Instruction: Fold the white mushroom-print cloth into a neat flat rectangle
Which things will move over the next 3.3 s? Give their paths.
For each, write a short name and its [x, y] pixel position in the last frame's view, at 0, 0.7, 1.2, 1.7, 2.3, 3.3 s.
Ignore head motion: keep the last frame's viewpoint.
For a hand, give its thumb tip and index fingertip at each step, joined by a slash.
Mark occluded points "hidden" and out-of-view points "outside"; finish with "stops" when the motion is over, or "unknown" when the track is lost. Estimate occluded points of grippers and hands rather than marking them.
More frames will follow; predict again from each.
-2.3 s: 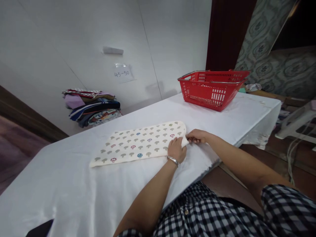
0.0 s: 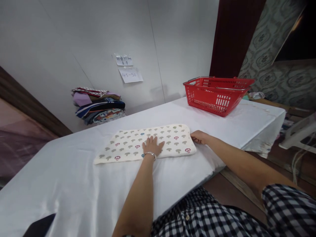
right hand: [187, 137]/[193, 137] [186, 131]/[190, 134] [187, 133]/[190, 133] unknown

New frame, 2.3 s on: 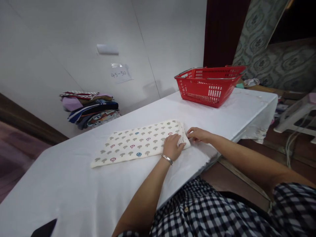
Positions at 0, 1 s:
left hand: [184, 144]/[181, 137] [184, 146]/[181, 146]

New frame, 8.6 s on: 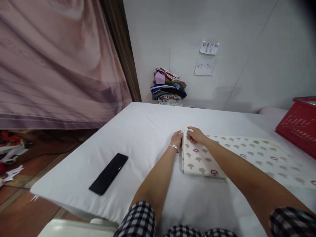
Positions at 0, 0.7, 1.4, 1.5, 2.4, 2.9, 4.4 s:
white mushroom-print cloth: [242, 153] [240, 153] [244, 151] [244, 152] [251, 156] [244, 155] [239, 156]
right hand: [188, 134]/[187, 128] [187, 132]/[184, 128] [187, 131]/[186, 130] [188, 131]/[186, 130] [188, 133]/[187, 130] [187, 134]/[185, 131] [252, 161]/[245, 156]

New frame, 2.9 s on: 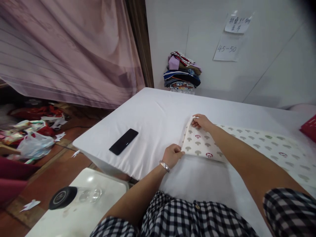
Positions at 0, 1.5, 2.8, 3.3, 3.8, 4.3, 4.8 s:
white mushroom-print cloth: [247, 144] [242, 146] [224, 147] [219, 149] [226, 146] [241, 90] [217, 133]
left hand: [184, 152]/[180, 154] [185, 137]/[181, 138] [191, 117]/[184, 120] unknown
right hand: [193, 121]/[192, 118] [255, 153]/[250, 148] [278, 136]/[284, 135] [274, 135]/[278, 134] [285, 135]/[283, 133] outside [281, 164]/[274, 159]

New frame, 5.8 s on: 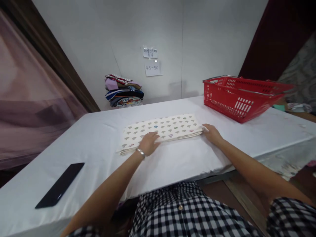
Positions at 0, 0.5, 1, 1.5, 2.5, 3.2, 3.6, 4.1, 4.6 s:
left hand: [159, 142]/[160, 137] [195, 132]/[195, 131] [195, 130]/[196, 126] [199, 133]/[198, 133] [195, 129]/[196, 133] [197, 130]/[197, 133] [196, 130]/[197, 133] [198, 133]/[197, 133] [195, 128]/[196, 130]
right hand: [204, 132]/[201, 127] [202, 129]/[203, 129] [204, 131]/[204, 133] [204, 132]/[202, 132] [199, 128]/[201, 134] [200, 129]/[202, 133] [198, 129]/[201, 133] [199, 130]/[201, 133] [203, 129]/[203, 133]

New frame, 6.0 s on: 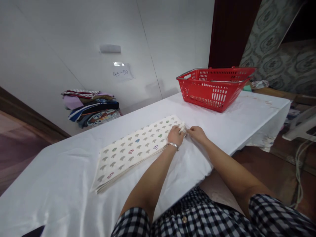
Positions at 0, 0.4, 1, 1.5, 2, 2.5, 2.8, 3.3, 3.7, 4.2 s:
left hand: [182, 132]/[183, 132] [182, 131]/[183, 131] [185, 135]/[184, 132] [184, 135]/[185, 132] [185, 140]/[186, 133] [171, 146]/[175, 143] [175, 142]/[175, 137] [179, 133]/[179, 134] [181, 137]/[183, 136] [183, 138]/[184, 139]

